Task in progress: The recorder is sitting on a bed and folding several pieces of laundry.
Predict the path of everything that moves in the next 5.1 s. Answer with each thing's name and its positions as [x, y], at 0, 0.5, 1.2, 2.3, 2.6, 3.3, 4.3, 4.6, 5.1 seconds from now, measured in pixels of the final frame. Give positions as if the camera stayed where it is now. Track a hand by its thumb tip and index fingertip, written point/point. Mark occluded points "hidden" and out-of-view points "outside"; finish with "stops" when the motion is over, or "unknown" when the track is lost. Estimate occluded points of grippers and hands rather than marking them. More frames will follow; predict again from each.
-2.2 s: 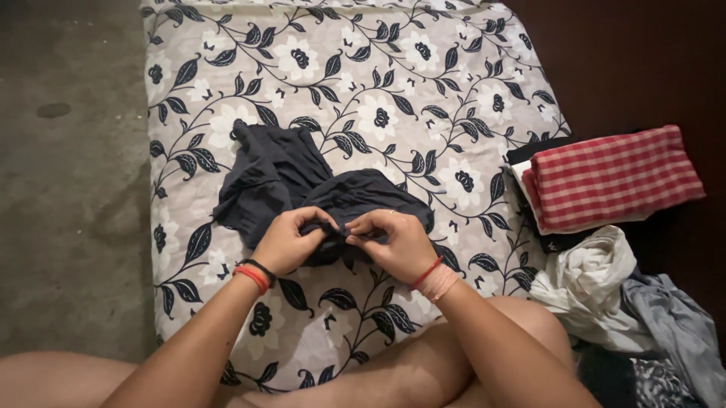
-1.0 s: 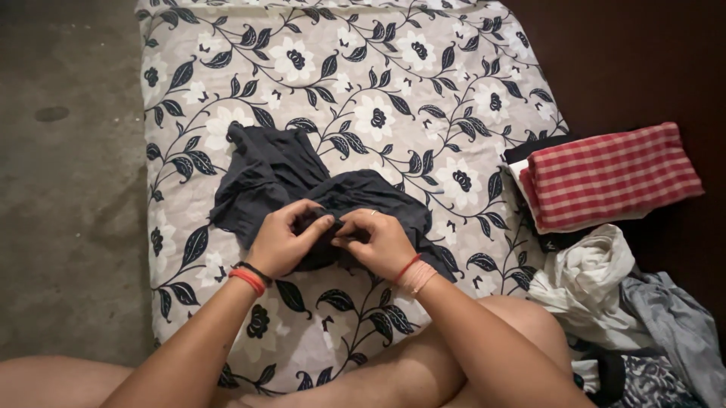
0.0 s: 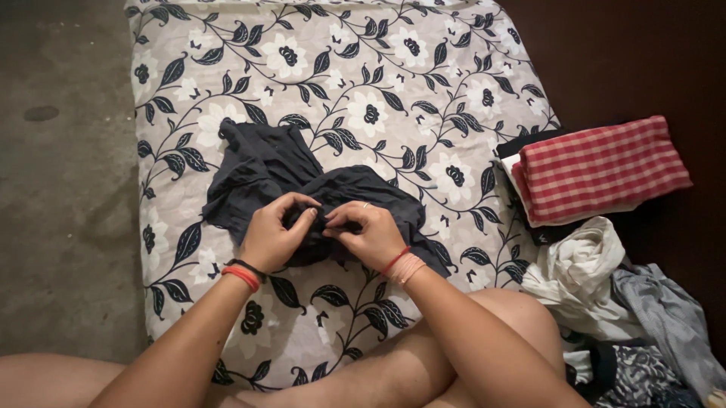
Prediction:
dark gray garment: [311, 187] [314, 187] [317, 190] [317, 191] [313, 186] [310, 192] [327, 201] [318, 198] [323, 202]
left hand: [312, 211]/[313, 205] [315, 215]/[315, 206] [315, 224]/[300, 219] [304, 214]/[302, 207] [328, 235]/[317, 198] [302, 261]/[281, 207] [271, 172]/[250, 158] [327, 207]/[309, 178] [324, 197]/[323, 188]
right hand: [332, 234]/[334, 225] [325, 236]/[326, 226] [331, 239]/[329, 231] [328, 231]/[328, 224] [334, 209]/[334, 203] [351, 231]/[374, 195] [382, 182]/[380, 172] [346, 199]/[342, 193] [344, 197]/[339, 186]

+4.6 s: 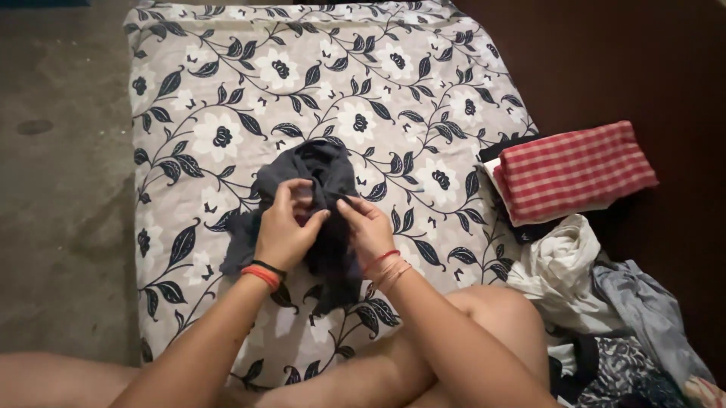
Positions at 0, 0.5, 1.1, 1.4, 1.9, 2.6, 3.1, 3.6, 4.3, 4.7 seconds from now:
dark gray garment: [315, 204] [320, 208] [322, 213] [321, 218] [317, 224] [319, 223] [275, 226] [287, 222] [297, 212] [302, 125]
left hand: [325, 212]/[307, 184] [321, 203]/[320, 194] [323, 215]/[321, 186] [322, 215]/[316, 187] [316, 209]/[311, 185] [307, 206]/[303, 197] [229, 173]/[223, 164] [226, 185]/[232, 175] [243, 179]/[248, 173] [197, 71]/[212, 63]
right hand: [342, 205]/[338, 199] [340, 203]/[335, 192] [337, 209]/[331, 194] [334, 217]/[322, 197] [331, 228]/[316, 198] [325, 233]/[333, 213] [349, 233]/[352, 230] [375, 207]/[368, 198] [399, 175]/[382, 168] [441, 90]/[430, 55]

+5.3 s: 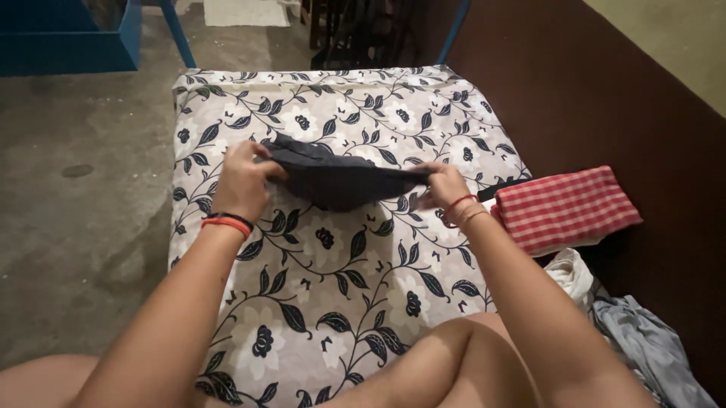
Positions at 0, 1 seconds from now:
dark gray garment: [337, 178] [349, 199]
left hand: [263, 177]/[280, 176] [290, 243]/[281, 239]
right hand: [432, 178]/[410, 167] [421, 257]/[415, 265]

